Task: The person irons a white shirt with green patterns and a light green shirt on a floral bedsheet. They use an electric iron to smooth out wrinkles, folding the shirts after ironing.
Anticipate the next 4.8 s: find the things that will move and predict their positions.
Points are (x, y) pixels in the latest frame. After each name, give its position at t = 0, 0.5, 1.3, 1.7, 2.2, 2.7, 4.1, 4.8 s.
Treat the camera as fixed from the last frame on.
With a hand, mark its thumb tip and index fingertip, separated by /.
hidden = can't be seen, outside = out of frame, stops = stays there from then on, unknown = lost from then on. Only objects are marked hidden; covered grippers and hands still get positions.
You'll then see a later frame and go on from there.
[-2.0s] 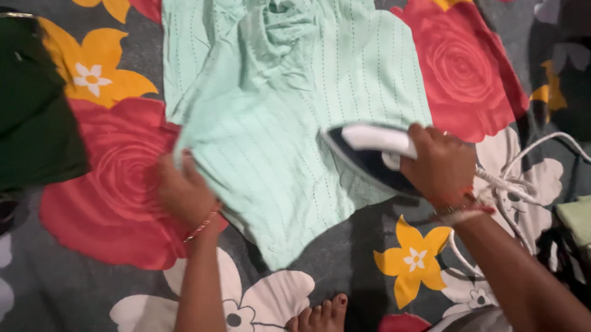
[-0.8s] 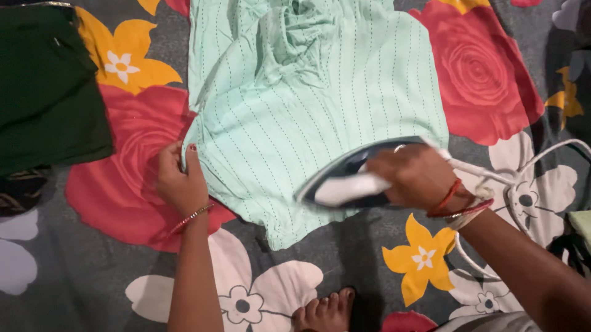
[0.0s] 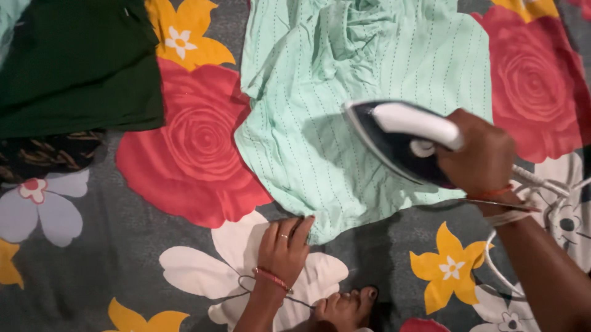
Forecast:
white and navy electric iron: (417, 143) (385, 150) (319, 129) (309, 118) (295, 140) (291, 154) (280, 150) (311, 154)
left hand: (303, 239)/(308, 218) (319, 250)/(302, 219) (232, 117)/(209, 109) (231, 119)/(208, 107) (220, 124)/(209, 110) (212, 128)/(207, 117) (171, 137)/(180, 123) (189, 132)/(199, 119)
right hand: (433, 140)/(442, 127) (394, 158)/(398, 136) (322, 132)/(316, 88) (302, 124)/(297, 85) (280, 148)/(266, 114) (271, 159)/(255, 128) (261, 159)/(247, 125) (294, 162)/(276, 133)

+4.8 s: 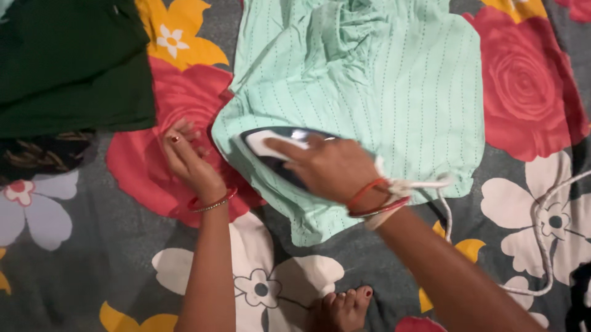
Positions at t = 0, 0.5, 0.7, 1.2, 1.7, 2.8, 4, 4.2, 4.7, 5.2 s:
white and navy electric iron: (300, 157) (353, 149) (416, 136) (417, 133) (349, 180) (395, 180) (428, 113) (437, 118) (462, 146) (555, 130)
mint green striped trousers: (353, 101) (353, 101) (334, 109) (334, 112) (347, 115) (360, 107) stops
left hand: (175, 136)/(185, 123) (293, 196)/(292, 188) (370, 237)/(374, 215) (394, 226)/(396, 220) (307, 249)/(310, 232) (324, 168)/(298, 137) (356, 139)/(334, 105) (355, 137)/(334, 103) stops
right hand: (283, 166)/(264, 136) (347, 139)/(364, 114) (414, 130)/(441, 115) (420, 136)/(446, 110) (338, 187)/(337, 151) (397, 165)/(417, 141) (443, 92)/(461, 63) (450, 92)/(469, 64) (477, 124)/(496, 100) (575, 104)/outside

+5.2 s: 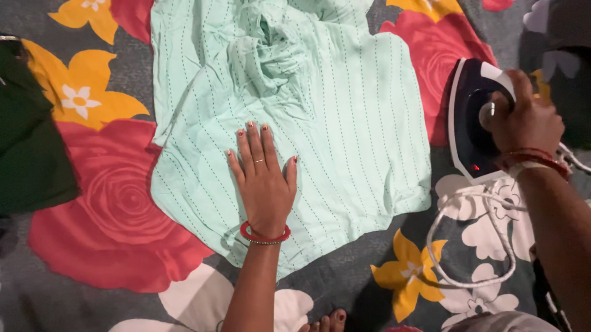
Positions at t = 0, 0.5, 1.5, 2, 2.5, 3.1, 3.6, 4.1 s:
white and navy electric iron: (485, 115) (496, 119) stops
mint green striped trousers: (291, 124) (291, 124) (287, 201) (290, 198) (302, 210) (317, 226) (313, 216) (335, 180)
left hand: (292, 158)/(262, 127) (308, 286)/(294, 228) outside/(289, 314) (289, 176)/(270, 130) (261, 164)/(260, 151) (318, 217)/(310, 199) (314, 90)/(283, 71) outside
right hand: (495, 91)/(511, 76) (408, 180)/(428, 158) (403, 309)/(403, 304) (357, 159)/(370, 150) (426, 173)/(440, 170) (400, 205)/(404, 191) (357, 119)/(376, 110) (530, 19)/(531, 1)

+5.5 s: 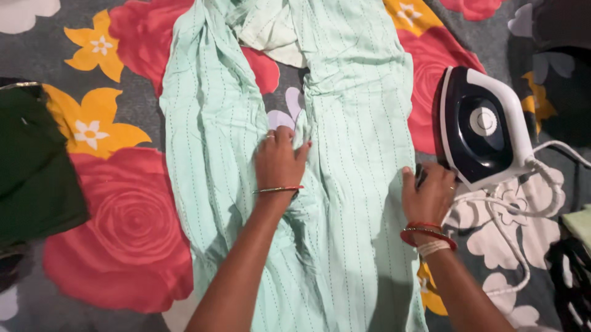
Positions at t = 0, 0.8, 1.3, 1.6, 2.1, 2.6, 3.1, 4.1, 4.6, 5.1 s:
mint green striped trousers: (319, 189) (315, 204) (307, 207) (306, 206) (306, 203) (307, 202) (306, 201) (304, 198) (303, 197) (310, 191)
left hand: (305, 144)/(288, 136) (296, 198)/(277, 183) (255, 196)/(251, 198) (250, 192)/(248, 193) (250, 192)/(249, 191) (249, 192)/(249, 191) (248, 191)/(248, 191) (247, 189)/(246, 189) (250, 187)/(246, 187) (296, 177)/(271, 147)
right hand: (404, 171)/(423, 165) (401, 203)/(426, 198) (393, 216)/(409, 221) (402, 217)/(407, 207) (417, 210)/(429, 207) (427, 206)/(433, 206) (436, 210)/(439, 209) (436, 246)/(434, 250) (435, 211)/(436, 211) (406, 186)/(429, 188)

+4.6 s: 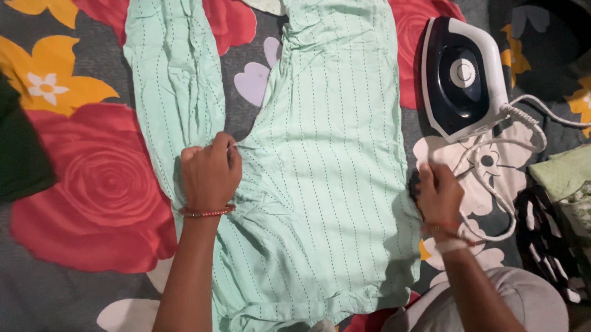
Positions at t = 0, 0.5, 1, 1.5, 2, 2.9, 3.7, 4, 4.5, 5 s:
white and navy electric iron: (463, 77) (463, 77) (463, 77) (463, 77) (463, 77) (463, 77) (463, 77) (463, 77) (463, 77) (489, 74)
mint green striped trousers: (291, 157) (298, 151) (294, 169) (301, 175) (301, 174) (299, 173) (294, 157) (299, 159) (303, 152) (303, 156)
left hand: (234, 145)/(230, 146) (283, 135)/(255, 103) (382, 274)/(388, 241) (381, 285)/(392, 251) (388, 294)/(400, 258) (389, 292)/(402, 257) (277, 115)/(251, 106) (278, 104)/(261, 96) (260, 103)/(253, 96) (253, 102)/(255, 92)
right hand: (423, 167)/(423, 169) (394, 143)/(417, 146) (406, 263)/(411, 257) (399, 277)/(408, 286) (399, 223)/(409, 218) (416, 251)/(423, 257) (386, 134)/(396, 138) (390, 137)/(407, 132) (485, 91)/(502, 74) (493, 79)/(508, 43)

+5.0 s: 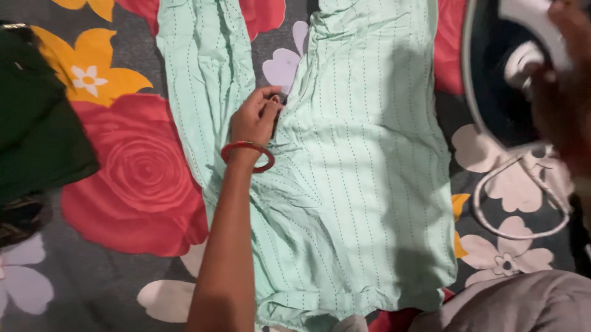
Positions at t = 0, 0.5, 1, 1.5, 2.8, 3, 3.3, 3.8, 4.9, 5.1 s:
white and navy electric iron: (522, 65) (353, 187) (342, 198) (343, 198) (354, 168) (382, 192) (387, 162) (389, 141) (392, 181) (396, 178)
mint green striped trousers: (323, 152) (303, 155) (304, 149) (308, 145) (309, 160) (315, 157) (315, 159) (311, 157) (306, 97) (304, 97)
left hand: (274, 99)/(275, 88) (270, 123)/(261, 104) (271, 124)/(262, 112) (261, 126)/(263, 112) (306, 82)/(289, 76) (297, 76)/(284, 76) (294, 72)/(279, 72) (298, 82)/(276, 60) (409, 80)/(408, 78) (412, 85)/(409, 82)
right hand: (527, 70)/(545, 32) (354, 192)/(345, 162) (345, 205)/(332, 174) (343, 208)/(332, 176) (357, 177)/(354, 147) (383, 193)/(383, 161) (393, 163)/(398, 130) (397, 134)/(406, 103) (406, 177)/(423, 142) (412, 169)/(429, 136)

